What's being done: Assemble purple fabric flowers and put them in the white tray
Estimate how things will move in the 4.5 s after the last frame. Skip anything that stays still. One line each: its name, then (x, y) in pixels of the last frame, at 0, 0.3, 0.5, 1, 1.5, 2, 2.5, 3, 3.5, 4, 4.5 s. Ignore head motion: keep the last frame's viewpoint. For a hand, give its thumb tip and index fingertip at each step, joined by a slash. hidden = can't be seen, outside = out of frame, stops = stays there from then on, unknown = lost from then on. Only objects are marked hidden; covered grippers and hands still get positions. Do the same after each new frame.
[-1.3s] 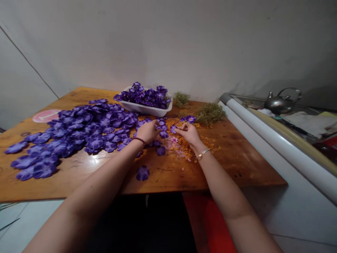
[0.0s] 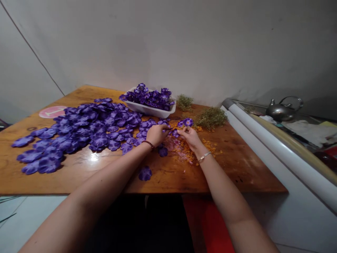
purple fabric petal: (175, 134) (175, 134) (175, 133) (177, 132) (176, 133) (176, 131) (176, 132) (175, 133) (175, 132) (180, 128) (179, 129)
left hand: (170, 130)/(169, 130) (176, 132)/(174, 137) (177, 128)/(175, 135) (178, 132)/(174, 136) (177, 131)/(173, 136) (173, 124)/(173, 130) (174, 131)/(172, 133) (175, 131)/(172, 133) (174, 130)/(173, 132) (172, 137)/(171, 138) (176, 132)/(173, 128)

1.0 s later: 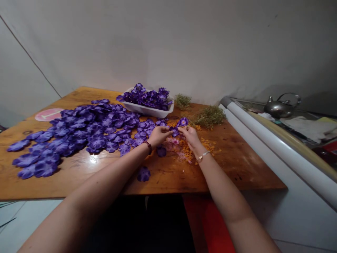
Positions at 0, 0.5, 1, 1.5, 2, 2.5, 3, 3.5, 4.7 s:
left hand: (176, 132)/(172, 135) (175, 131)/(171, 136) (171, 124)/(171, 130) (172, 130)/(171, 133) (173, 130)/(170, 132) (172, 130)/(171, 132) (170, 136)/(170, 138) (174, 131)/(171, 128) (173, 129)/(172, 130)

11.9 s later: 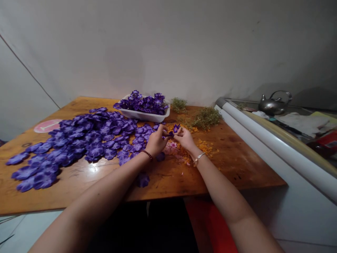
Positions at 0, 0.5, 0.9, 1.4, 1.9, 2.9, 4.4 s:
purple fabric flower sprig: (175, 129) (176, 128) (174, 129) (172, 130) (169, 131) (173, 128) (183, 129)
left hand: (171, 138)/(167, 132) (171, 134)/(163, 129) (170, 136)/(164, 131) (170, 132)/(161, 129) (171, 134)/(163, 129) (174, 133)/(171, 129) (158, 145)/(158, 146)
right hand: (171, 135)/(179, 133) (172, 131)/(181, 133) (170, 135)/(178, 134) (172, 133)/(173, 135) (171, 131)/(173, 140) (179, 127)/(178, 131) (176, 127)/(183, 131)

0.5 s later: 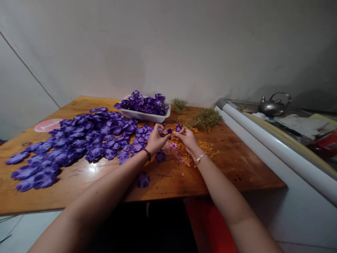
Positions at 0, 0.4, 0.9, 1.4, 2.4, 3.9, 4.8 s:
purple fabric flower sprig: (176, 129) (175, 130) (173, 130) (170, 131) (174, 129) (184, 130) (189, 131)
left hand: (171, 135)/(163, 130) (171, 137)/(165, 131) (171, 133)/(162, 129) (172, 134)/(164, 129) (175, 134)/(172, 129) (159, 146)/(158, 147) (164, 143)/(163, 146)
right hand: (173, 132)/(182, 134) (171, 135)/(179, 135) (172, 134)/(174, 135) (171, 132)/(174, 140) (180, 128)/(179, 131) (177, 128)/(183, 131) (174, 133)/(183, 133)

